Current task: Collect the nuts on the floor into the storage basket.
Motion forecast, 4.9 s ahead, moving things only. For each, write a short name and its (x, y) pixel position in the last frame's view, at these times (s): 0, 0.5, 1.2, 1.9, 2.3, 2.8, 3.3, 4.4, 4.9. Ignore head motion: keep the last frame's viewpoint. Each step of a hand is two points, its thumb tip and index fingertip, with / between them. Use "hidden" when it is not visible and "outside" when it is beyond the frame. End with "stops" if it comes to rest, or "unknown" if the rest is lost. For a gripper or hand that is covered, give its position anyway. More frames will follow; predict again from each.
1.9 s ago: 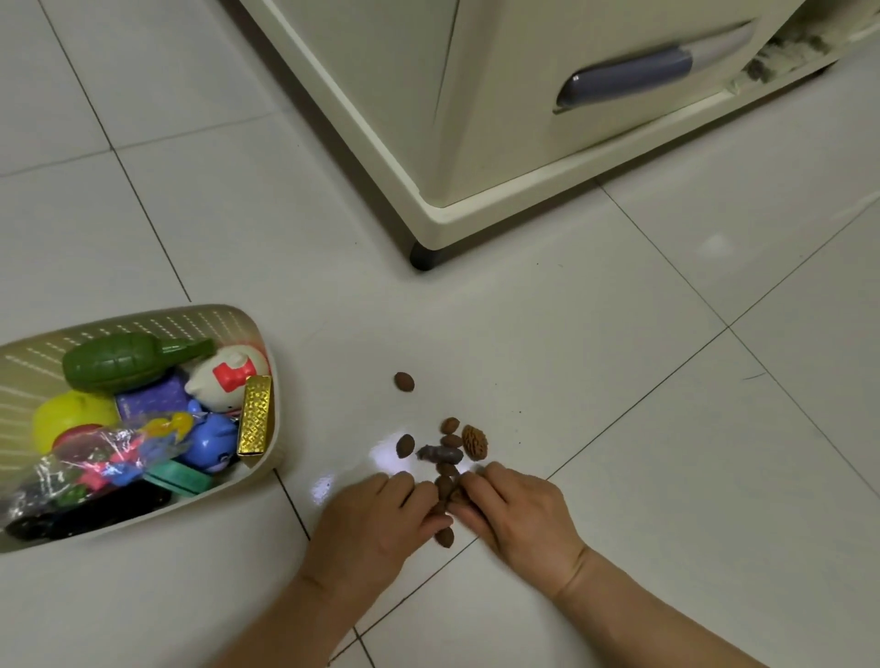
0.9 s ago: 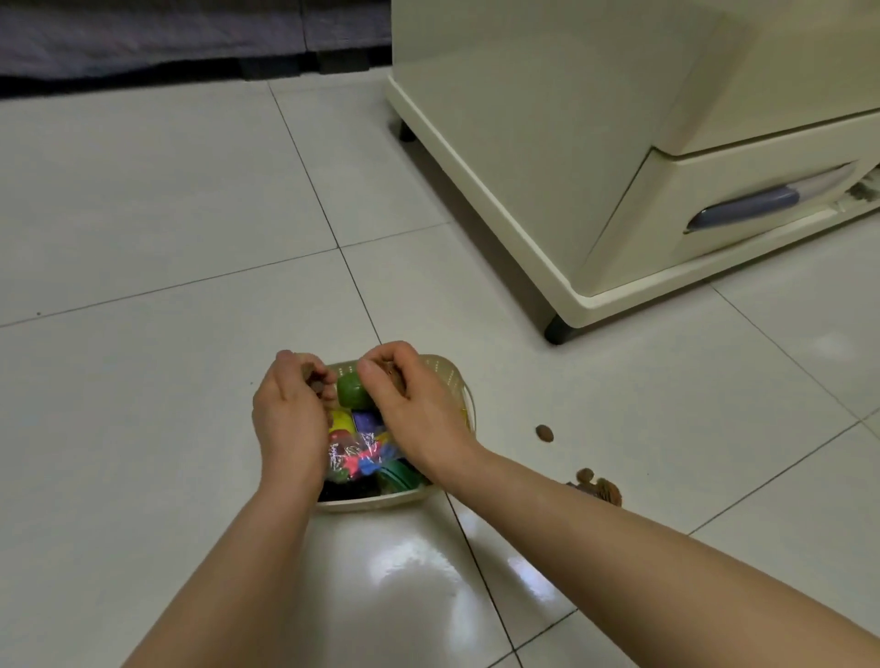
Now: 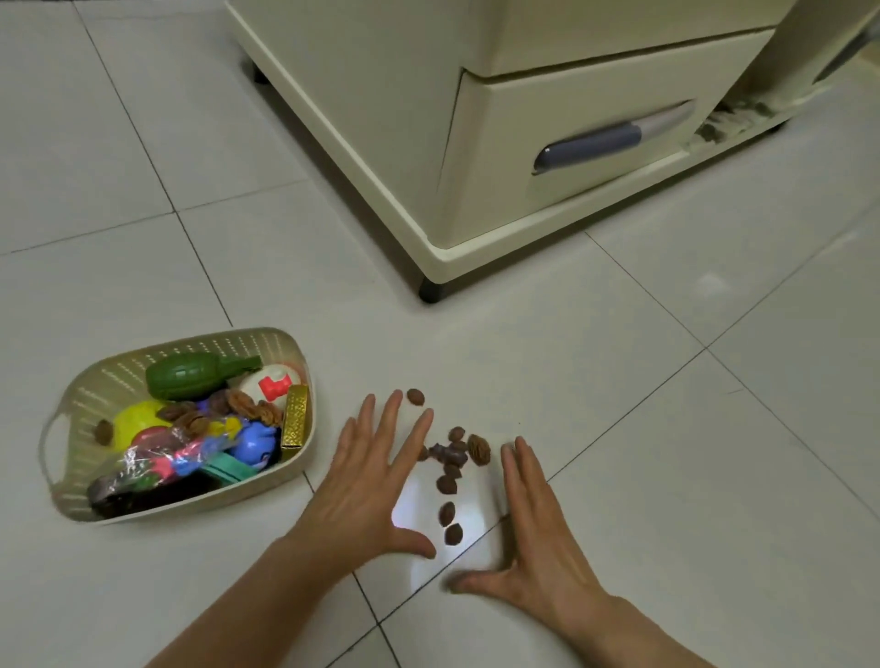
beige plastic basket of toys: (186, 424) (186, 424) (186, 424) (186, 424) (186, 424) (186, 424) (186, 424) (224, 415) (235, 540)
handful of brown nuts with a grey piece: (443, 450) (458, 443) (445, 458) (424, 435) (429, 447) (292, 347) (158, 355) (257, 562) (257, 562)
handful of brown nuts: (450, 516) (450, 516) (475, 492) (449, 462) (465, 442) (409, 343) (251, 348) (366, 555) (366, 555)
left hand: (445, 548)/(424, 407) (472, 494)/(479, 433) (449, 440)/(426, 454) (436, 424)/(419, 443) (432, 435)/(413, 455) (283, 330)/(300, 345) (85, 354)/(134, 346) (94, 427)/(66, 359) (14, 522)/(25, 415)
right hand: (446, 590)/(510, 444) (430, 535)/(483, 412) (450, 476)/(453, 434) (441, 450)/(455, 457) (449, 434)/(457, 438) (332, 305)/(334, 326) (152, 340)/(134, 340) (319, 410)/(298, 324) (342, 525)/(330, 394)

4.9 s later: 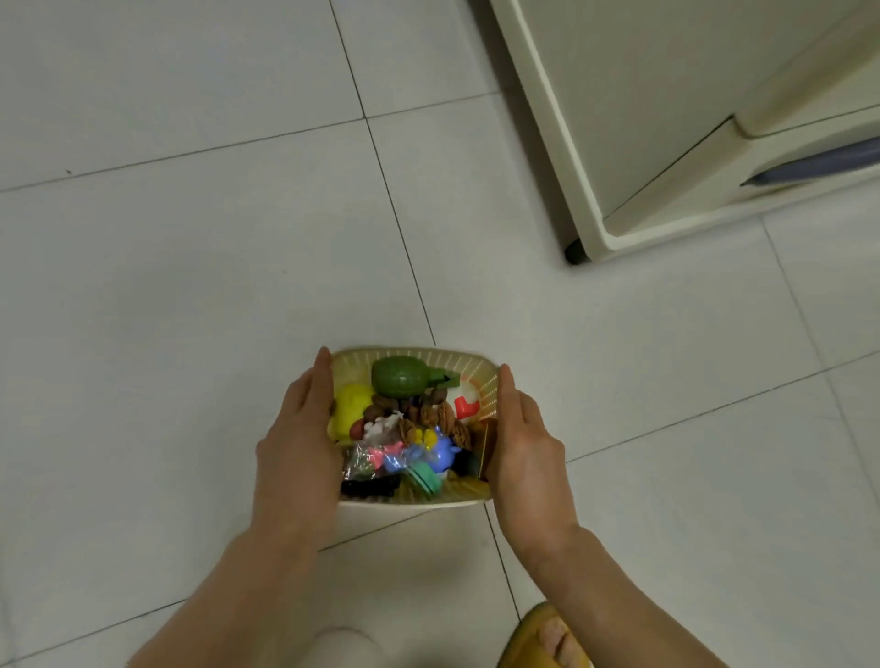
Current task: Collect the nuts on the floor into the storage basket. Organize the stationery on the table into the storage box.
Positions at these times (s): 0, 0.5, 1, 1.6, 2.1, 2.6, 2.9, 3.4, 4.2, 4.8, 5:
beige plastic basket of toys: (413, 427) (746, 583) hidden outside outside outside stops
right hand: (494, 450)/(501, 366) outside unknown

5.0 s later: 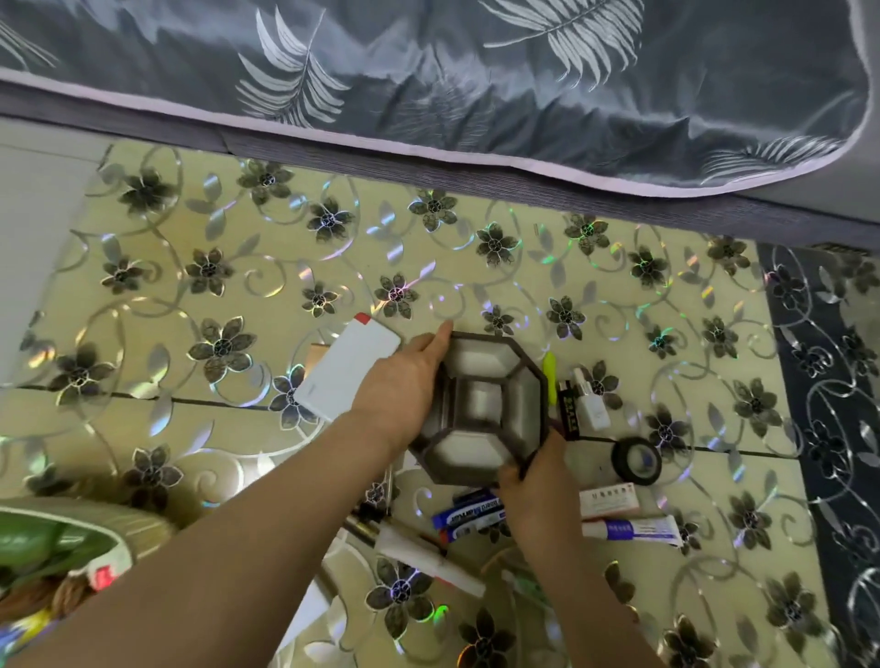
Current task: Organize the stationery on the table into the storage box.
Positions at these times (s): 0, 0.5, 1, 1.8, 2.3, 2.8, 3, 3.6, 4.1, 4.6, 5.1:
white power bank with red corner: (344, 365) (370, 348) (215, 326) (323, 307) (485, 319) (494, 361) (482, 363) (485, 359) (466, 356) stops
small brown notebook: (316, 358) (316, 358) (330, 368) (514, 322) (539, 314) (529, 295) (512, 317) (480, 336) (496, 343) stops
white box with black end: (305, 606) (305, 606) (305, 606) (305, 606) (305, 606) (305, 606) (305, 606) (305, 606) (305, 606) (268, 565) (382, 389)
orange and white tube: (429, 561) (429, 561) (429, 561) (429, 561) (429, 561) (429, 561) (429, 561) (429, 561) (410, 556) (393, 551) (564, 479)
left hand: (406, 380)/(445, 309) (367, 398)/(356, 326) (241, 364)/(192, 298) (323, 307)/(319, 293) (482, 327)/(494, 292) (478, 360)/(488, 350) (463, 365)/(471, 347) (449, 371)/(471, 334) (280, 575)/(309, 503) (278, 611)/(326, 518) (404, 446)/(392, 351)
right hand: (511, 462)/(540, 421) (486, 399)/(504, 337) (327, 381)/(311, 344) (539, 318)/(535, 299) (558, 307)/(559, 282) (565, 288)/(565, 263) (540, 312)/(531, 298) (517, 360)/(483, 341) (388, 569)/(359, 528) (410, 635)/(400, 561) (575, 469)/(570, 446)

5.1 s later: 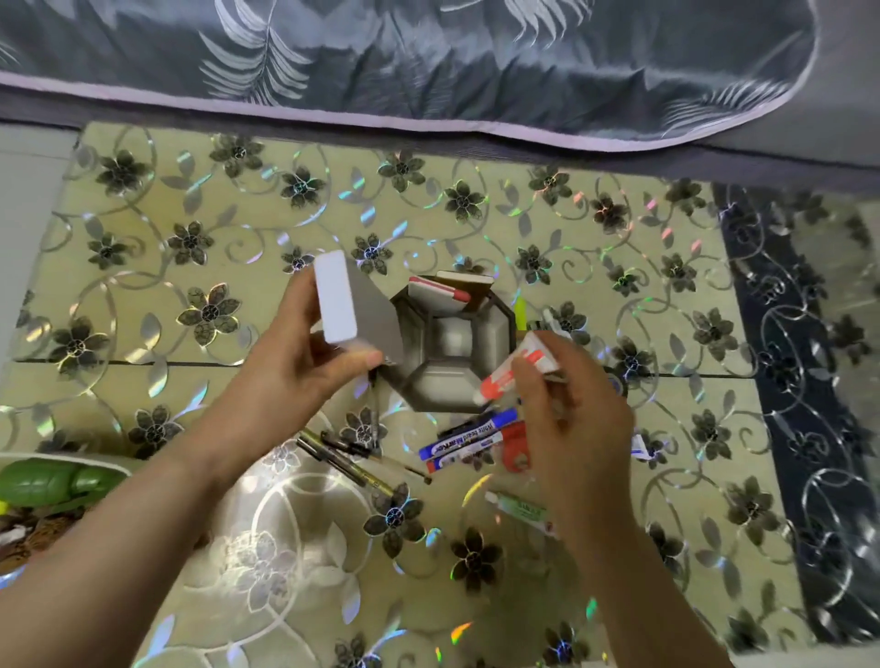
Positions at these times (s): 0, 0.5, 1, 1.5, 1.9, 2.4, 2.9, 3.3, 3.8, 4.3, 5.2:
white box with black end: (355, 309) (394, 317) stops
orange and white tube: (517, 368) (468, 313) (459, 320) (459, 332) (456, 325) (469, 323) stops
green and white tube: (520, 511) (520, 511) (520, 511) (520, 511) (520, 511) (520, 511) (520, 511) (544, 503) (470, 347) (450, 334) (466, 344)
orange and white carton: (563, 425) (563, 425) (563, 425) (563, 425) (563, 425) (563, 425) (563, 425) (563, 425) (563, 425) (563, 425) (588, 421)
left hand: (378, 356)/(361, 274) (398, 351)/(408, 281) (392, 357)/(402, 288) (382, 400)/(380, 357) (392, 368)/(386, 362) (446, 424)/(451, 419) (536, 490)/(538, 482) (497, 561)/(527, 502) (465, 377)/(458, 351) (450, 337)/(456, 314) (547, 435)/(566, 408)
right hand: (527, 361)/(522, 342) (479, 309)/(468, 300) (465, 329)/(454, 300) (547, 355)/(538, 325) (465, 320)/(456, 294) (527, 361)/(510, 334) (587, 439)/(565, 421) (566, 457)/(547, 448) (490, 366)/(489, 347) (475, 341)/(464, 330) (607, 475)/(594, 442)

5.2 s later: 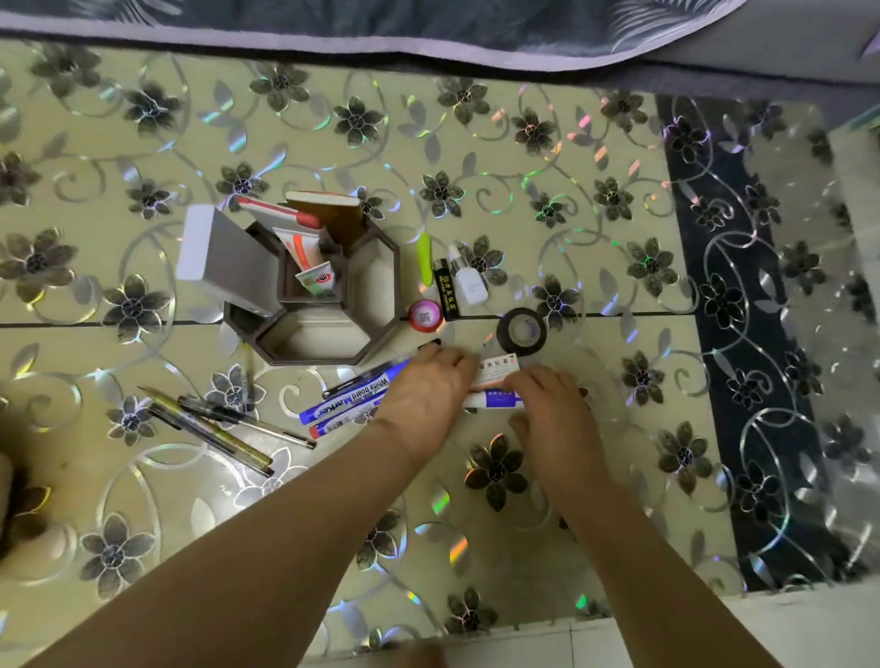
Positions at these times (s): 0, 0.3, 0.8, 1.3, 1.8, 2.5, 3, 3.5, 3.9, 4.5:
blue and white tube: (495, 399) (504, 389) (244, 242) (244, 262) (262, 268) (289, 255) stops
orange and white carton: (495, 370) (477, 341) (203, 310) (174, 286) (253, 321) (284, 343) stops
blue-capped marker: (353, 394) (353, 394) (353, 394) (353, 394) (353, 394) (353, 394) (379, 378) (366, 362) (363, 197) (372, 233)
red-capped marker: (346, 416) (346, 416) (346, 416) (346, 416) (346, 416) (346, 416) (347, 411) (351, 422) (431, 231) (390, 234)
left hand: (447, 388)/(472, 357) (438, 391)/(460, 329) (225, 339)/(193, 302) (183, 318)/(131, 278) (249, 353)/(226, 309) (260, 384)/(274, 367) (326, 432)/(341, 399) (336, 419)/(339, 398) (370, 257)/(364, 243) (365, 231)/(363, 219)
right hand: (520, 430)/(506, 394) (521, 412)/(512, 383) (318, 257)/(318, 242) (282, 269)/(269, 225) (317, 258)/(282, 247) (385, 318)/(359, 300) (376, 440)/(363, 429) (392, 418)/(359, 392) (430, 250)/(437, 240) (398, 248)/(397, 228)

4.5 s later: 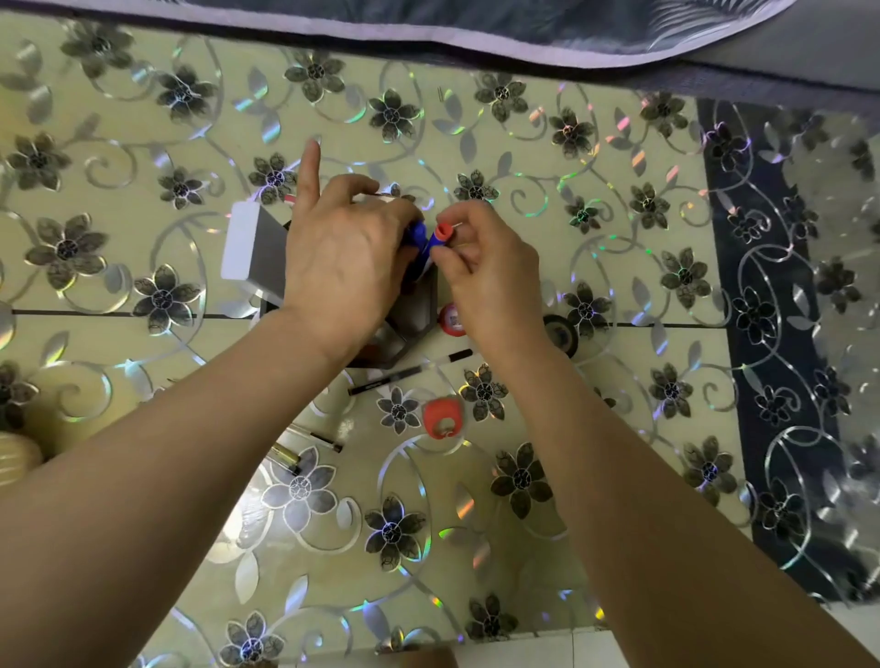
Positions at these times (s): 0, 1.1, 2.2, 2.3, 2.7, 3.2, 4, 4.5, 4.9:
yellow pencil: (283, 453) (283, 453) (351, 349) (361, 288) (389, 301) (415, 314) stops
black and clear pen: (316, 437) (316, 437) (440, 319) (480, 281) (446, 241) stops
black and clear pen: (185, 423) (185, 423) (185, 423) (185, 423) (185, 423) (229, 420) (269, 417) (380, 259) (421, 262)
black-capped gel pen: (410, 372) (410, 372) (410, 372) (410, 372) (410, 372) (410, 372) (390, 389) (489, 284) (467, 266)
left hand: (411, 235)/(407, 222) (376, 462)/(391, 422) (345, 363)/(359, 333) (362, 301)/(368, 270) (395, 236)/(407, 199) (200, 338)/(203, 296) (257, 445)/(275, 418) (392, 273)/(402, 250) (403, 275)/(423, 235)
right hand: (441, 253)/(441, 233) (426, 417)/(400, 387) (435, 322)/(429, 298) (497, 275)/(493, 252) (444, 236)/(439, 225) (423, 334)/(417, 316) (362, 420)/(342, 405) (510, 281)/(531, 259) (462, 264)/(469, 239)

